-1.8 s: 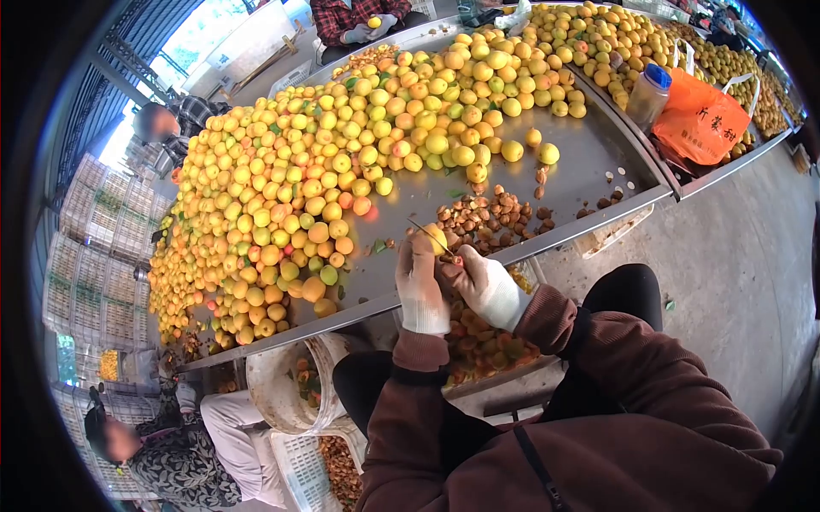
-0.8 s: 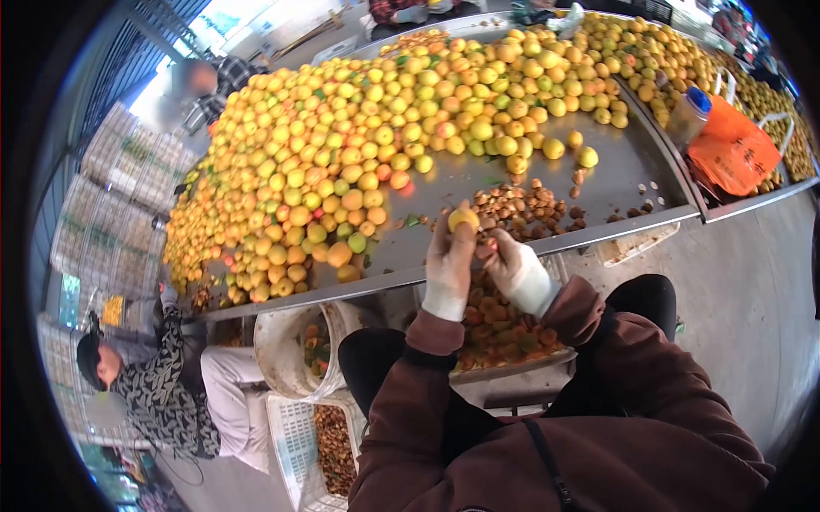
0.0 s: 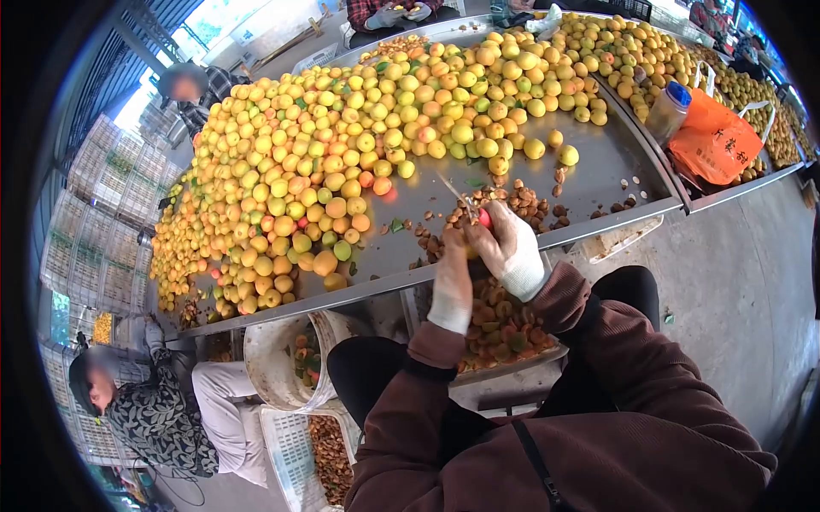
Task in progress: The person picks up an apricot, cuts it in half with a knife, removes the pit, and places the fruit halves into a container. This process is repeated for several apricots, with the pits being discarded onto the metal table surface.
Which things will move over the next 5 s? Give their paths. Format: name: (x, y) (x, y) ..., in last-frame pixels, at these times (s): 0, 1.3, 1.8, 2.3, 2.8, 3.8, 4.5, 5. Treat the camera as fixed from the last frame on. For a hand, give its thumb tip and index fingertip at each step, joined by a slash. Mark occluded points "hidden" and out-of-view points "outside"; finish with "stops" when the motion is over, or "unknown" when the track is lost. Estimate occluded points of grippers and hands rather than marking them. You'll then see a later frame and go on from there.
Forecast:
curved knife with red handle: (468, 205) (493, 221) (512, 199) (533, 192) (541, 187) (460, 274) (571, 160) (554, 175)
orange-yellow apricot: (469, 250) (486, 277) (464, 264) (478, 270) (487, 273) (463, 272) hidden hidden
yellow apricot: (498, 165) (498, 165) (498, 165) (498, 165) (498, 165) (498, 165) (504, 160) (522, 182)
left hand: (451, 242)/(456, 228) (461, 270)/(485, 277) (445, 252)/(461, 249) (445, 248)/(484, 254) (474, 250)/(491, 251) (442, 247)/(468, 259) (511, 166)/(502, 150) (512, 172)/(527, 172)
right hand: (471, 228)/(486, 225) (485, 250)/(486, 250) (503, 221)/(500, 232) (505, 198)/(510, 232) (502, 203)/(508, 220) (474, 274)/(475, 253) (565, 174)/(554, 182) (557, 192)/(543, 204)

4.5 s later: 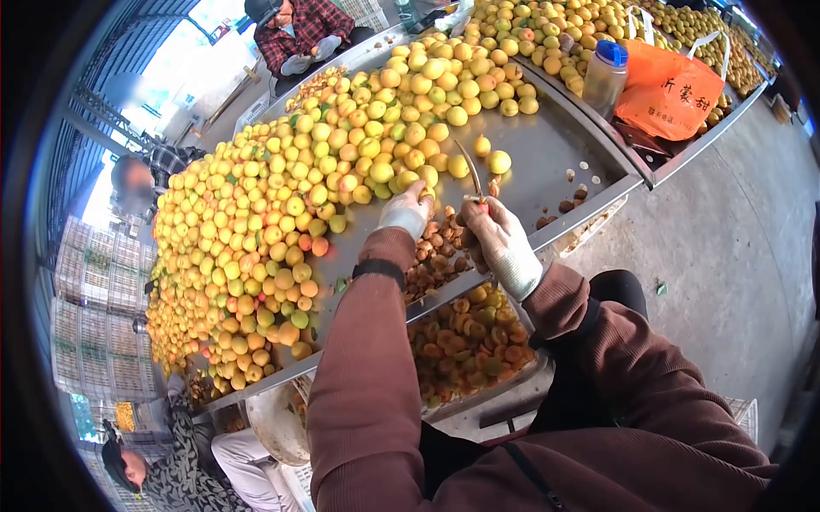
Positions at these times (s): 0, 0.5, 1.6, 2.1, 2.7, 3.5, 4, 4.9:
curved knife with red handle: (477, 188) (451, 221) (393, 267) (404, 278) (403, 300) (400, 316) (362, 361) (373, 299)
yellow apricot: (423, 193) (428, 232) (360, 292) (371, 283) (373, 301) (370, 323) (313, 443) hidden
left hand: (431, 199)/(421, 182) (411, 225)/(432, 216) (380, 286)/(361, 267) (361, 284)/(368, 253) (344, 289)/(394, 273) (343, 308)/(384, 294) (288, 411)/(336, 391) (386, 301)/(398, 292)
right hand: (471, 209)/(465, 219) (455, 243)/(449, 255) (407, 290)/(413, 279) (410, 305)/(413, 290) (407, 316)/(406, 278) (403, 329)/(409, 310) (364, 410)/(372, 382) (381, 314)/(392, 307)

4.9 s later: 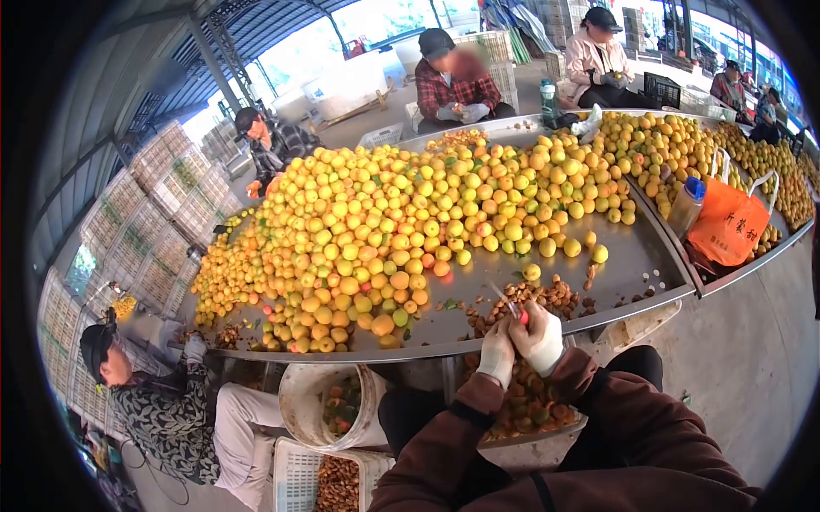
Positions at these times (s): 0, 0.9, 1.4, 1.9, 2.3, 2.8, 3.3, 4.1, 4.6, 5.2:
curved knife with red handle: (512, 307) (518, 311) (568, 269) (558, 284) (562, 277) (530, 252) (527, 256) (519, 297) stops
yellow apricot: hidden (509, 342) (521, 340) (525, 342) (522, 336) (485, 300) (533, 344) hidden hidden hidden
yellow apricot: (532, 271) (532, 271) (532, 271) (532, 271) (532, 271) (530, 271) (526, 273) (510, 317) (502, 315) (488, 309)
left hand: (506, 319)/(514, 317) (502, 335)/(506, 333) (507, 317)/(530, 333) (510, 320)/(526, 324) (513, 312)/(522, 327) (498, 293)/(495, 295) (530, 335)/(527, 332) (498, 303)/(518, 306) (497, 306)/(505, 300) (476, 297)/(494, 290)
right hand: (514, 320)/(523, 317) (509, 320)/(511, 324) (549, 272)/(549, 296) (530, 290)/(535, 303) (547, 271)/(552, 290) (527, 264)/(536, 258) (520, 278)/(521, 270) (521, 309)/(516, 315) (512, 306)/(515, 316) (519, 307)/(520, 313)

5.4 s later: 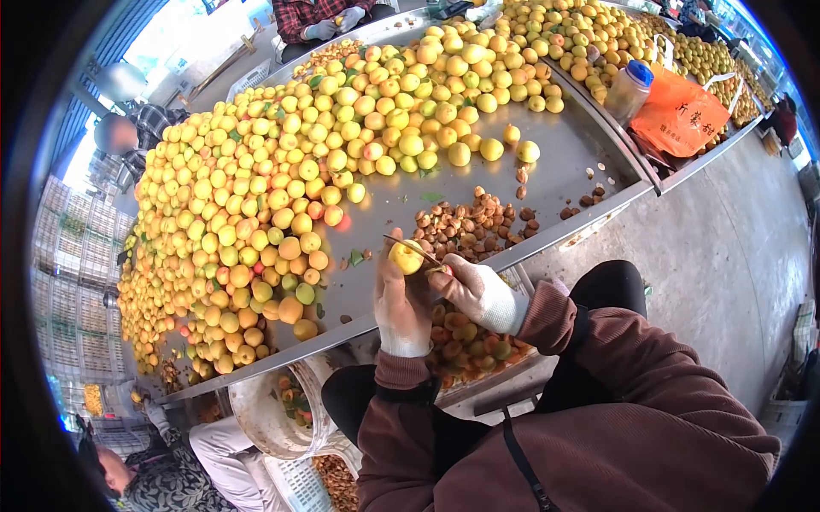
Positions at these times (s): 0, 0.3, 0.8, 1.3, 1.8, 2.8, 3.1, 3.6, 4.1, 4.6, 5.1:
curved knife with red handle: (428, 257) (428, 262) (426, 261) (425, 268) (428, 271) (423, 239) (416, 283) (433, 258) (441, 335) (453, 274) (455, 366)
left hand: (382, 264)/(403, 236) (391, 261)/(409, 237) (386, 252)/(406, 237) (385, 253)/(404, 235) (377, 254)/(418, 245) (415, 261)/(423, 253) (414, 273)/(438, 265) (417, 267)/(441, 253) (448, 309)/(473, 304) (446, 291)/(455, 276) (466, 332)/(483, 321)
right hand: (434, 278)/(441, 275) (432, 284)/(444, 280) (426, 284)/(439, 270) (425, 283)/(436, 265) (431, 284)/(445, 271) (424, 257)/(440, 253) (430, 288)/(440, 275) (436, 263)/(454, 262) (453, 328)/(457, 314) (448, 281)/(464, 282) (450, 340)/(467, 338)

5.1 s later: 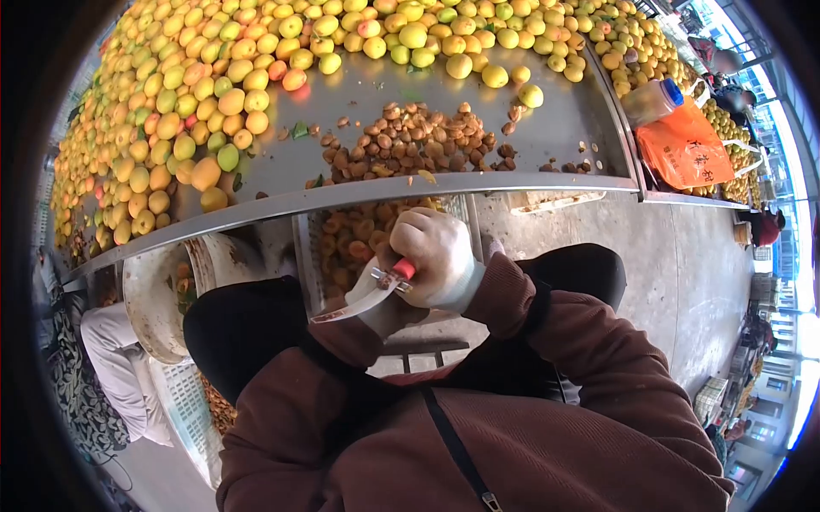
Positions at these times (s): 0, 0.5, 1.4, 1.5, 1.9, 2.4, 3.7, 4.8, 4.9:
curved knife with red handle: (382, 284) (425, 214) (493, 139) (506, 131) (489, 192) (489, 111) (460, 157) (530, 66) (521, 73)
yellow apricot: hidden (406, 255) (393, 221) (406, 225) (407, 222) (394, 211) hidden (403, 223) (407, 226)
left hand: (404, 248)/(427, 242) (411, 230)/(424, 222) (362, 185)/(409, 208) (375, 187)/(419, 216) (379, 186)/(423, 207) (383, 196)/(398, 179) (400, 168)/(418, 168) (425, 240)/(408, 207) (426, 243)/(412, 210)
right hand: (385, 249)/(409, 251) (399, 226)/(412, 222) (450, 134)/(442, 183) (460, 126)/(447, 180) (403, 174)/(420, 188) (448, 92)/(444, 149) (393, 167)/(400, 175) (526, 83)/(539, 81) (522, 92)/(536, 81)

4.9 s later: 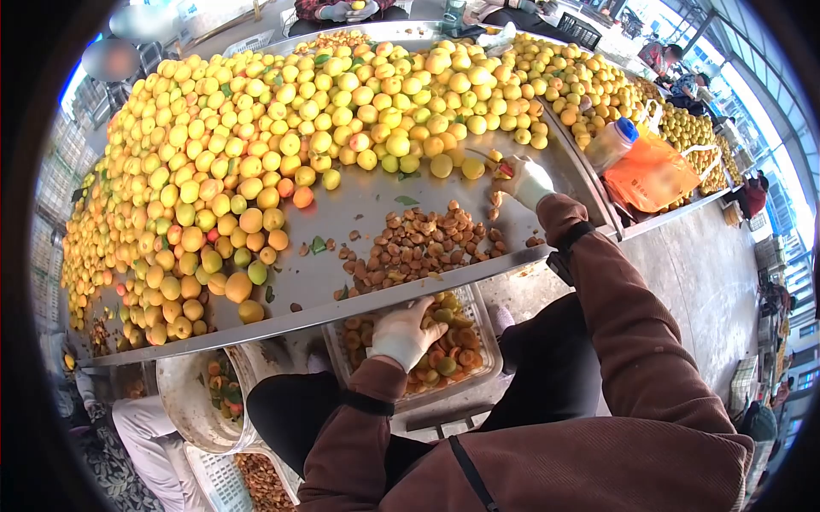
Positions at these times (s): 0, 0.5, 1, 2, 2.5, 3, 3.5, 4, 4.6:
curved knife with red handle: (493, 163) (476, 199) (440, 251) (423, 267) (412, 270) (410, 272) (405, 275) (403, 279) (416, 275)
yellow-green apricot: (501, 182) (455, 232) (414, 273) (420, 262) (404, 247) (400, 249) (410, 254) (403, 259) (386, 269)
left hand: (444, 329)/(426, 303) (435, 281)/(443, 268) (386, 268)/(418, 255) (402, 272)/(408, 247) (371, 247)/(403, 238) (378, 246)/(382, 227) (363, 248)/(407, 246) (361, 253)/(403, 253) (348, 261)/(387, 249)
right hand: (498, 180)/(508, 166) (458, 229)/(473, 203) (450, 271)/(440, 267) (429, 294)/(444, 285) (411, 291)/(421, 275) (408, 293)/(416, 279) (406, 292)/(415, 272) (403, 296)/(415, 280) (415, 293)/(427, 278)

